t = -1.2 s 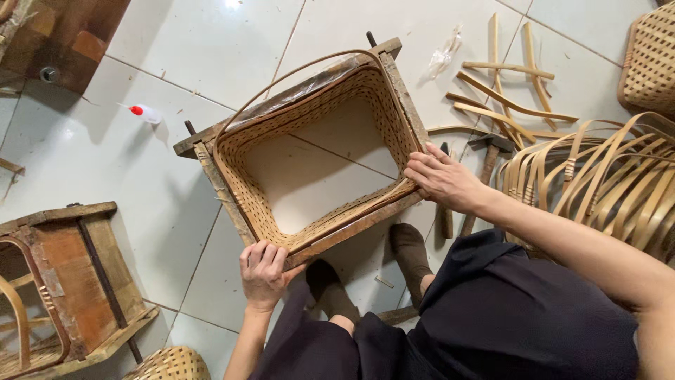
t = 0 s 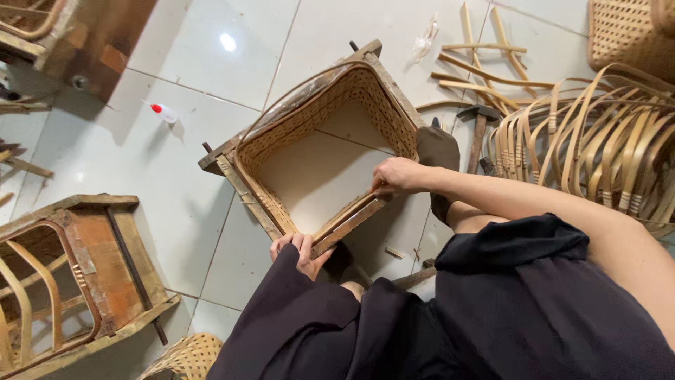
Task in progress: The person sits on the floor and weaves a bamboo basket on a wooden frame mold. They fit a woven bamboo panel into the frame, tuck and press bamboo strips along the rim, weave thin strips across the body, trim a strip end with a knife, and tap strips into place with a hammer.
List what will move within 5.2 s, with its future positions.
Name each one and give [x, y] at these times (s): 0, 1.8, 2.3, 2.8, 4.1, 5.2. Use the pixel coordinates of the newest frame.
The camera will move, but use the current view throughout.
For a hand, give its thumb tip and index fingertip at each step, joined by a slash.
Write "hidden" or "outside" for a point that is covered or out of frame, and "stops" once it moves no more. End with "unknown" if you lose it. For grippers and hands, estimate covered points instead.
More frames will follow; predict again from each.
wooden frame mold with woven basket: [314, 156] [441, 156] [441, 156] [325, 176] [325, 167] [325, 167]
thin bamboo rim hoop: [316, 150] [337, 143] [360, 111] [312, 180] [331, 168] [331, 170]
right hand: [376, 196]/[373, 193] [384, 192]/[384, 180] [269, 90]/[275, 80] [290, 121]/[276, 119] [316, 137]/[315, 136] [413, 117]/[410, 105]

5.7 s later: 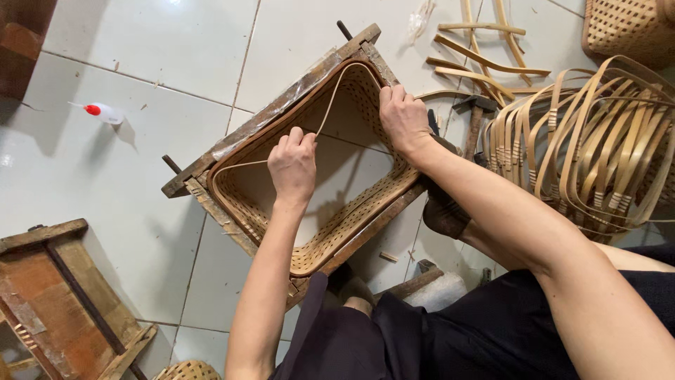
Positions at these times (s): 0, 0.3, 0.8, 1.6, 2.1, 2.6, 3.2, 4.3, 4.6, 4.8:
thin bamboo rim hoop: [314, 171] [313, 169] [313, 165] [307, 175] [308, 177] [311, 175] [322, 159] [316, 175] stops
wooden-handled hammer: [474, 129] [474, 129] [474, 129] [477, 133] [378, 88] [412, 95] [441, 138] stops
left hand: [314, 143]/[311, 139] [307, 129]/[305, 134] [304, 131]/[299, 129] [290, 146]/[285, 145] [292, 148]/[286, 145] [296, 143]/[287, 127] [315, 119]/[268, 88] [309, 128]/[266, 104] [305, 123]/[267, 109] [304, 121]/[268, 109]
right hand: [391, 98]/[392, 96] [389, 96]/[395, 95] [461, 122]/[481, 114] [460, 132]/[470, 123] [385, 112]/[381, 84] [414, 119]/[415, 91] [442, 119]/[445, 106] [336, 250]/[343, 232] [329, 246]/[332, 231] [327, 245]/[330, 230]

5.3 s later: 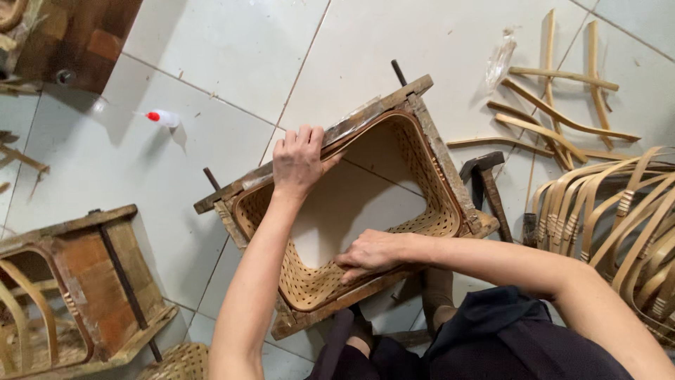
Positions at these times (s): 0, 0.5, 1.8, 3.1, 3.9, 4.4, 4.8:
wooden frame mold with woven basket: [346, 209] [340, 211] [360, 190] [266, 176] [320, 183] [339, 185] [334, 235]
thin bamboo rim hoop: [348, 211] [337, 214] [365, 193] [261, 176] [319, 181] [339, 185] [336, 238]
long bent bamboo strip: [570, 122] [570, 122] [570, 122] [568, 130] [540, 64] [532, 127] [385, 150]
left hand: [342, 154]/[315, 136] [376, 265]/[377, 253] [400, 276]/[394, 244] [278, 270]/[291, 225] [395, 251]/[381, 239] [418, 249]/[408, 238] [455, 208]/[454, 185]
right hand: [346, 284]/[356, 265] [452, 234]/[457, 219] [273, 250]/[287, 238] [524, 127]/[530, 111] [533, 58]/[537, 30] [516, 108]/[497, 102] [379, 156]/[388, 152]

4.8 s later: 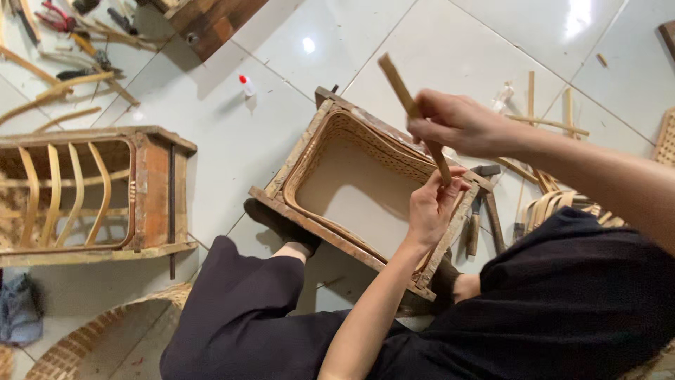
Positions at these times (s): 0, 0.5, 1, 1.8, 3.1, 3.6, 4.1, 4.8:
long bent bamboo strip: [419, 121] [387, 148] [396, 142] [377, 159] [389, 165] [405, 181] stops
long pale bamboo strip: [530, 106] [530, 106] [530, 106] [530, 106] [530, 106] [547, 138] [549, 110] [387, 178]
left hand: [461, 182]/[462, 168] [438, 189]/[437, 184] [443, 186]/[440, 178] [426, 192]/[421, 186] [413, 195]/[407, 197] [403, 279]/[399, 268] [400, 290]/[398, 279] [415, 224]/[415, 220]
right hand: [416, 118]/[420, 123] [344, 107]/[354, 104] [353, 100]/[363, 101] [346, 151]/[345, 141] [353, 162]/[345, 147] [526, 140]/[527, 128] [521, 109]/[529, 104] [332, 159]/[344, 157]

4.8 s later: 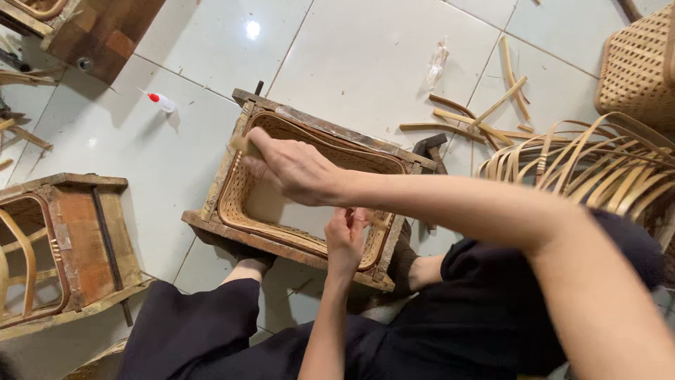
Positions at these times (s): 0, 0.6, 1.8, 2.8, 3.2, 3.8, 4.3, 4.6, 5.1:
wooden frame mold with woven basket: [311, 195] [311, 195] [311, 195] [299, 133] [310, 129] [310, 137] [307, 145] [310, 169] [315, 153]
thin bamboo rim hoop: [311, 193] [311, 193] [311, 193] [299, 132] [311, 132] [312, 145] [302, 161] [302, 188] [309, 180]
long pale bamboo strip: [295, 174] [296, 178] [295, 188] [316, 128] stops
curved bamboo strip: [443, 127] [443, 127] [443, 127] [443, 127] [443, 127] [443, 127] [443, 127] [441, 136] [429, 77]
left hand: [363, 206]/[364, 201] [360, 212]/[358, 206] [354, 196]/[349, 189] [216, 162]/[214, 155] [247, 201]/[250, 201] [243, 223]/[244, 220] [320, 248]/[320, 209] [341, 263]/[334, 228] [353, 251]/[343, 224]
right hand: [246, 163]/[261, 156] [248, 163]/[260, 153] [269, 182]/[266, 175] [365, 194]/[356, 181] [349, 184]/[345, 175] [317, 199]/[313, 197] [398, 197]/[396, 198] [426, 135]/[427, 126] [420, 73]/[418, 77]

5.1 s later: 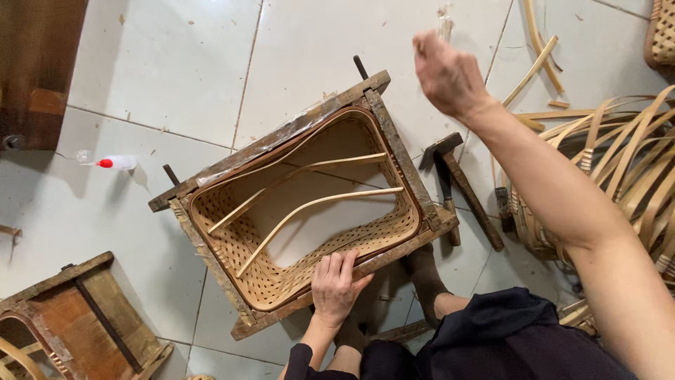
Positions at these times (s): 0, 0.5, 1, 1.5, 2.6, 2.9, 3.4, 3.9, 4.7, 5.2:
thin bamboo rim hoop: [306, 208] [306, 205] [313, 204] [313, 206] [315, 212] [315, 212] [320, 207] [321, 206] [314, 211] [326, 204]
curved bamboo strip: [435, 63] [369, 182] [371, 188] [376, 191] [370, 200] stops
short yellow bamboo strip: [527, 123] [527, 123] [527, 123] [527, 123] [497, 112] [463, 80] [356, 197] [362, 196] [354, 202] [356, 188]
left hand: [370, 275]/[354, 250] [371, 274]/[357, 251] [338, 185]/[321, 166] [314, 144]/[307, 139] [336, 302]/[330, 271] [361, 294]/[351, 268] [368, 283]/[356, 267] [336, 203]/[319, 185] [295, 158]/[290, 151] [343, 300]/[329, 276]
right hand: [419, 51]/[417, 54] [344, 113]/[340, 119] [343, 129]/[344, 133] [343, 139]/[351, 136] [445, 106]/[448, 95] [459, 80]/[463, 75] [336, 135]/[332, 139] [335, 147]/[338, 144] [326, 167]/[326, 151] [470, 88]/[469, 88]

